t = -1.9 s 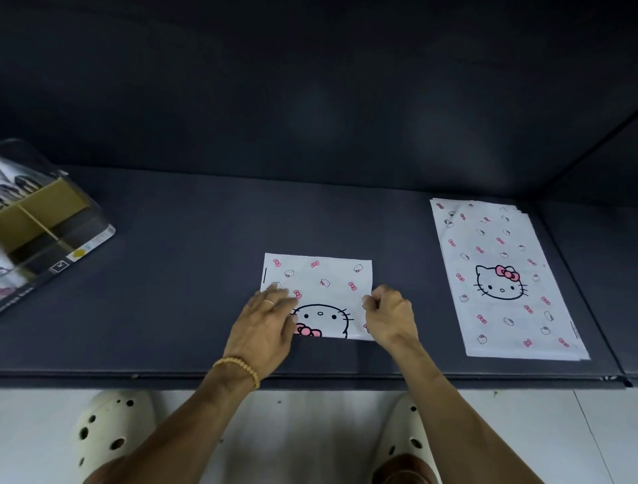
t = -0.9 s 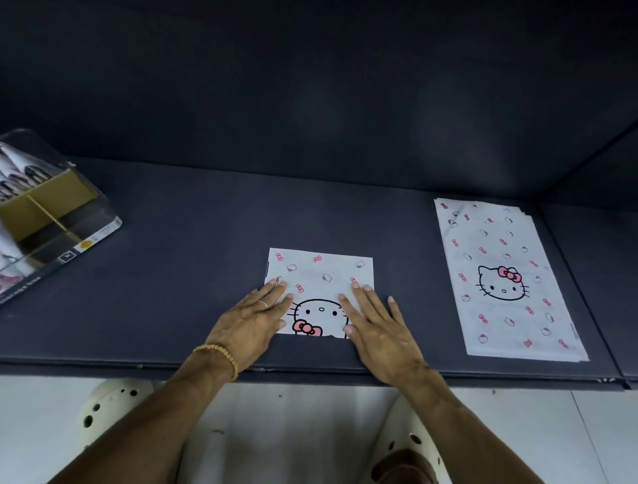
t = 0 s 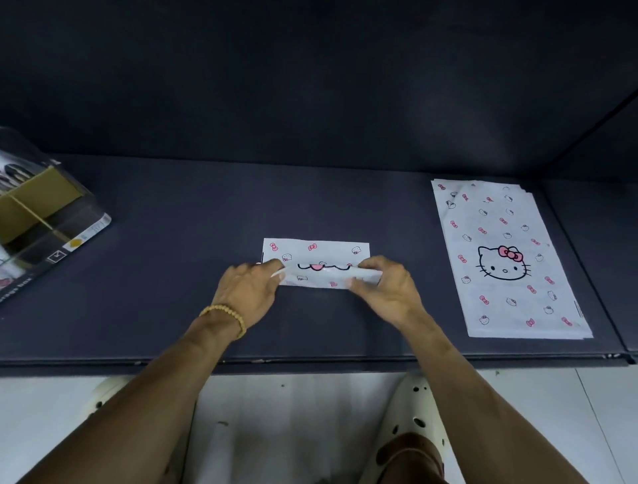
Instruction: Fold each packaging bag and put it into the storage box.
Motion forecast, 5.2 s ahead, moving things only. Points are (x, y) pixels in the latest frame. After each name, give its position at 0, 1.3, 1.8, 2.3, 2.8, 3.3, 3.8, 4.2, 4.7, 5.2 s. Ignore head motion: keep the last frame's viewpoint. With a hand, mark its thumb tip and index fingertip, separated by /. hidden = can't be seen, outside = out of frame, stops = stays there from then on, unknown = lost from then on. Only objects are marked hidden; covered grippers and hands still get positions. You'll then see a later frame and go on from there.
white Hello Kitty packaging bag: (318, 265) (318, 262) (315, 261) (302, 307) (300, 315) (297, 305) (295, 308) (307, 306) (316, 294) (323, 300)
left hand: (275, 268)/(276, 270) (291, 263)/(295, 234) (293, 264)/(300, 242) (287, 378)/(287, 318) (292, 321)/(272, 351) (286, 315)/(273, 328) (284, 325)/(275, 307) (295, 313)/(291, 290) (299, 299)/(313, 274) (301, 303)/(308, 275)
right hand: (346, 279)/(356, 270) (303, 271)/(299, 243) (372, 285)/(366, 255) (324, 344)/(312, 318) (313, 335)/(320, 344) (319, 302)/(323, 313) (314, 287)/(319, 294) (322, 293)/(328, 291) (323, 324)/(319, 296) (357, 313)/(353, 295)

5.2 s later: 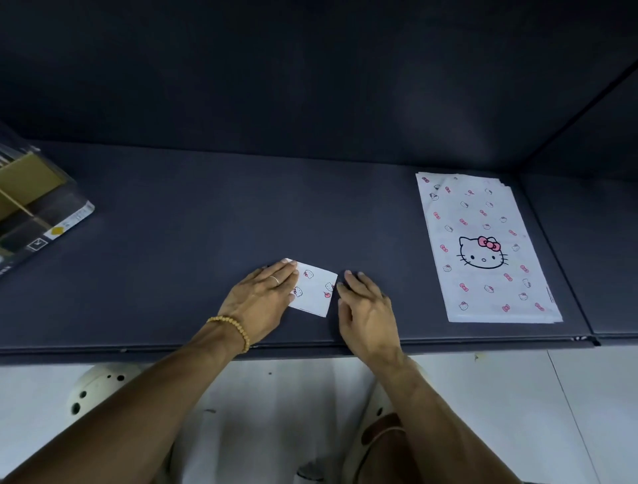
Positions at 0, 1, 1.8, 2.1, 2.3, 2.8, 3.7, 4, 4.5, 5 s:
white Hello Kitty packaging bag: (310, 287) (251, 246) outside outside outside outside (2, 133) outside outside outside
left hand: (289, 291)/(296, 264) (238, 255)/(244, 250) outside outside outside outside outside stops
right hand: (344, 300)/(340, 283) (260, 237)/(255, 245) outside/(3, 110) outside outside outside outside/(9, 136) outside/(5, 137) outside outside

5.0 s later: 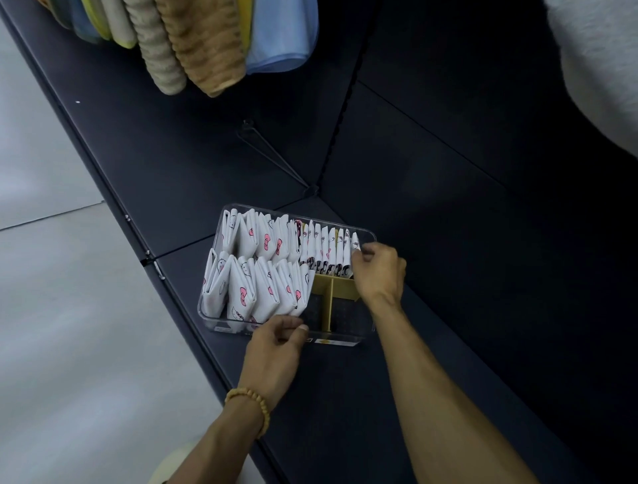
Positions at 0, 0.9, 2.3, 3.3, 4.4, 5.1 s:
left hand: (304, 328)/(305, 324) (426, 467)/(435, 468) outside outside outside outside
right hand: (359, 250)/(355, 253) outside outside outside outside outside

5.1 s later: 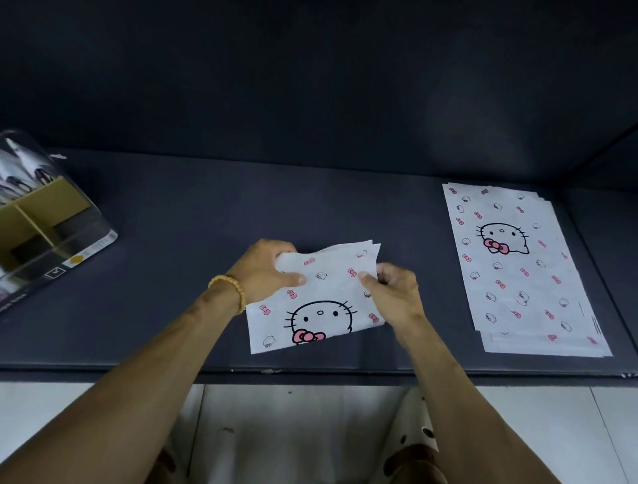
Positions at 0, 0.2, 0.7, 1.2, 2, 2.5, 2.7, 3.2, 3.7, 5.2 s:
white Hello Kitty packaging bag: (315, 297) (315, 286) (308, 288) (306, 290) (307, 289) (308, 275) (307, 271) (302, 265) (303, 267) (304, 293)
left hand: (304, 280)/(297, 273) (274, 259)/(269, 250) (289, 312)/(292, 278) (285, 320)/(290, 281) (290, 336)/(292, 306) (279, 291)/(287, 293) (275, 275)/(279, 285) (249, 256)/(250, 254) (287, 272)/(289, 245) (288, 328)/(278, 307)
right hand: (363, 273)/(367, 283) (364, 267)/(370, 281) (354, 267)/(359, 273) (331, 317)/(327, 282) (352, 331)/(347, 321) (348, 296)/(353, 286) (360, 271)/(358, 270) (359, 253)/(365, 263) (355, 244)/(358, 249) (326, 323)/(319, 310)

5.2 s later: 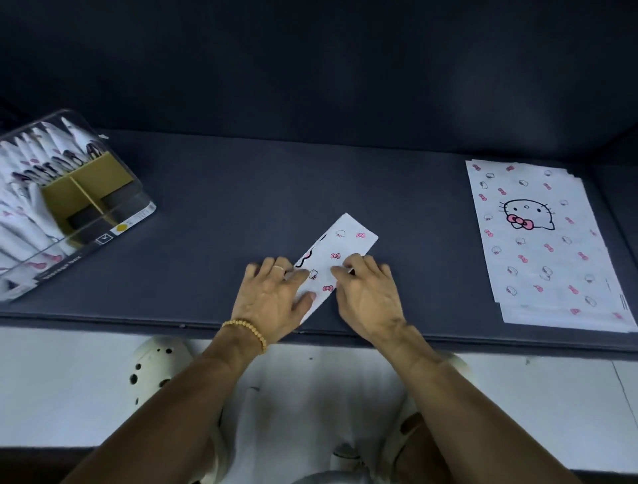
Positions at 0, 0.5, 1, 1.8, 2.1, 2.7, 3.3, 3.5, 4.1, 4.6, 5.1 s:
white Hello Kitty packaging bag: (327, 263) (319, 281) (317, 271) (309, 279) (308, 283) (303, 283) (311, 286) (314, 285) (302, 276) (232, 227) (121, 162)
left hand: (312, 294)/(302, 276) (305, 311)/(305, 296) (309, 298)/(312, 297) (293, 289)/(290, 271) (294, 308)/(282, 286) (303, 302)/(292, 278) (295, 283)/(301, 252) (302, 283)/(302, 253) (285, 260)/(285, 269) (203, 226)/(208, 227) (85, 189)/(88, 188)
right hand: (348, 292)/(340, 280) (342, 326)/(324, 292) (339, 281)/(351, 299) (323, 263)/(329, 268) (332, 269)/(326, 275) (321, 294)/(321, 281) (334, 303)/(336, 273) (346, 291)/(348, 269) (319, 274)/(326, 283) (247, 217)/(243, 224) (129, 156)/(120, 152)

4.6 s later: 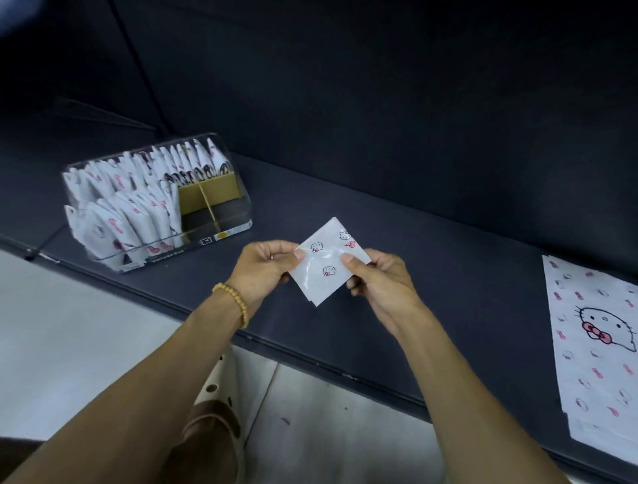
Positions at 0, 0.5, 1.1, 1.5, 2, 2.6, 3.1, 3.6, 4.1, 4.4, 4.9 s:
white Hello Kitty packaging bag: (328, 260) (253, 185) (214, 135) (205, 137) (210, 135) (207, 144) (210, 152) (210, 152) hidden hidden hidden
left hand: (303, 253)/(308, 255) (217, 199)/(221, 198) (182, 185)/(184, 179) (177, 185)/(178, 179) (180, 188)/(177, 183) (185, 194)/(184, 191) (190, 199)/(189, 196) (272, 236)/(274, 235) (466, 313)/(465, 310) (533, 358)/(533, 352) (537, 370)/(538, 362)
right hand: (343, 256)/(338, 261) (261, 182)/(255, 178) (222, 137)/(220, 138) (213, 138)/(213, 142) (218, 140)/(212, 143) (206, 140)/(211, 133) (216, 149)/(215, 152) (365, 239)/(365, 235) (602, 389)/(600, 381) outside (614, 409)/(605, 404)

